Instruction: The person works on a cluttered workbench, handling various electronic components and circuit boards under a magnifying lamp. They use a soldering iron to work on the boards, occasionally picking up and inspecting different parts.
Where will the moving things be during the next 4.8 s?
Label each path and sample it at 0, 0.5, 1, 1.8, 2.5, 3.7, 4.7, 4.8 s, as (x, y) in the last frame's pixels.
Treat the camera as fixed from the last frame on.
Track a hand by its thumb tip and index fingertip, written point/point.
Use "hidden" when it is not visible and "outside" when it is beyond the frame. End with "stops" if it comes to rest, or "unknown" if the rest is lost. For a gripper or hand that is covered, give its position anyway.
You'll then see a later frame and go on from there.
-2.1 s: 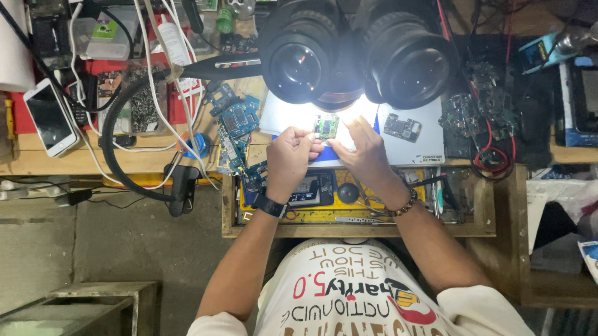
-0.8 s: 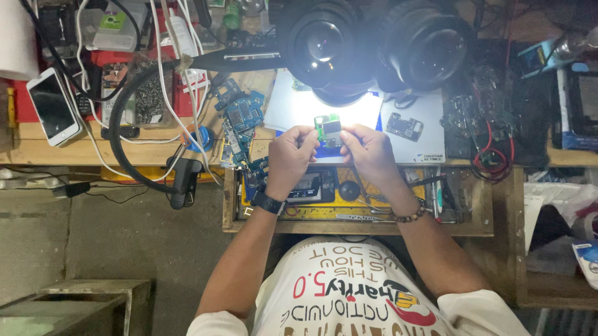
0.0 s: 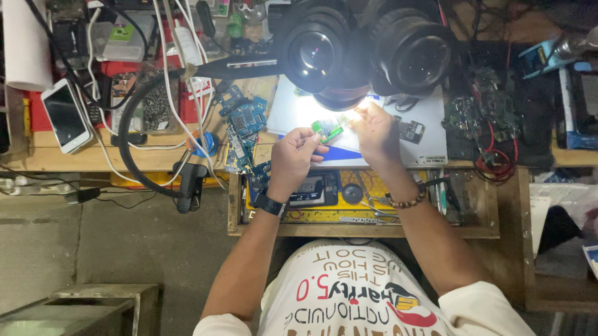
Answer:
small green circuit board: (328, 130) (331, 126) (332, 126) (334, 130) (338, 122) hidden hidden hidden
blue phone motherboard with long narrow arm: (247, 119) (247, 119) (247, 119) (247, 119) (247, 119) (238, 124) (297, 125) (308, 126)
left hand: (317, 136)/(320, 133) (326, 141)/(331, 143) (327, 140)/(329, 140) (321, 139)/(315, 126) (311, 131)/(311, 122) (246, 157)/(232, 148) (288, 144)/(283, 130) (299, 141)/(294, 126)
right hand: (353, 117)/(353, 113) (346, 112)/(346, 115) (350, 115)/(347, 114) (350, 128)/(347, 122) (342, 133)/(357, 124) (261, 137)/(249, 109) (313, 143)/(317, 117) (326, 144)/(331, 123)

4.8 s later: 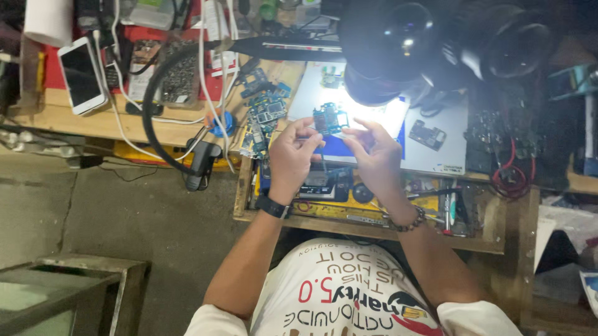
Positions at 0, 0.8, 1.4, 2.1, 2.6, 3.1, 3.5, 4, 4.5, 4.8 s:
blue phone motherboard with long narrow arm: (330, 119) (361, 126) (362, 127) (357, 125) stops
left hand: (319, 134)/(316, 118) (348, 135)/(346, 120) (351, 135)/(347, 121) (349, 135)/(343, 115) (343, 131)/(347, 123) (342, 131)/(345, 124) (344, 130)/(346, 123) (342, 130)/(345, 124) (345, 129)/(347, 123) (347, 128)/(349, 123)
right hand: (346, 140)/(353, 120) (375, 145)/(381, 128) (375, 143)/(382, 126) (375, 139)/(380, 123) (375, 134)/(376, 125) (377, 132)/(378, 124) (376, 132)/(377, 123) (376, 132)/(378, 124) (384, 131)/(386, 126) (383, 130)/(386, 132)

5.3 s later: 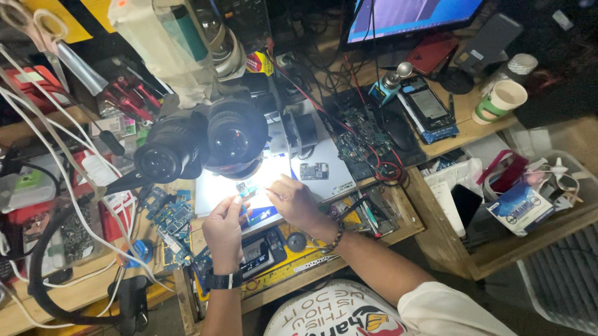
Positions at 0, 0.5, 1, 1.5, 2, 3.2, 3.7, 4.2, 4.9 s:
left hand: (237, 199)/(241, 194) (237, 199)/(240, 195) (242, 206)/(236, 201) stops
right hand: (267, 191)/(267, 189) (267, 192)/(270, 193) (263, 192)/(259, 186) (260, 195)/(255, 192) (262, 192)/(259, 187) (264, 194)/(265, 194) (288, 129)/(286, 126) (255, 92)/(254, 66) (254, 75)/(264, 93)

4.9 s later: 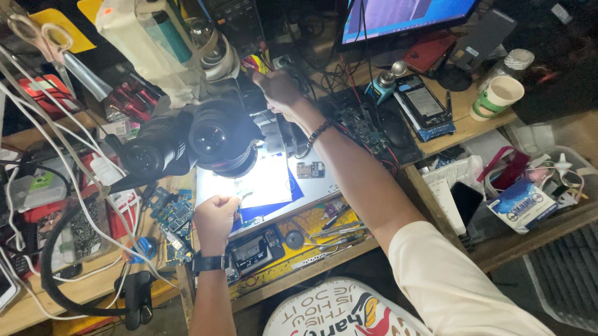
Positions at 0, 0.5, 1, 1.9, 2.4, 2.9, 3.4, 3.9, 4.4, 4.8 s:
right hand: (254, 76)/(264, 93) (246, 90)/(248, 76) (248, 85)/(258, 79) (297, 220)/(297, 210) (291, 219)/(288, 205) (292, 225)/(287, 207) stops

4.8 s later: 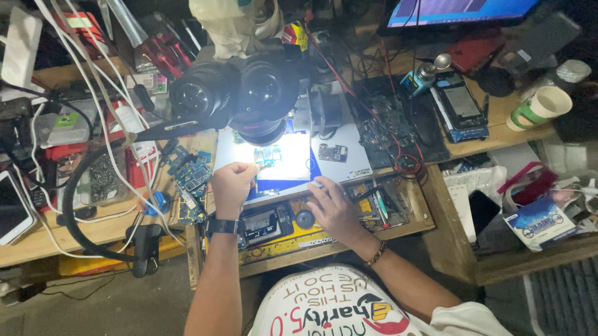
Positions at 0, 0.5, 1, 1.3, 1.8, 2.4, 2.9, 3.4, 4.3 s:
right hand: (310, 205)/(310, 185) (310, 202)/(309, 184) (309, 204)/(308, 185) (310, 203)/(308, 185) (309, 204)/(309, 184) (312, 203)/(313, 183) (311, 204)/(311, 183) (305, 188)/(306, 173) (273, 165)/(276, 153)

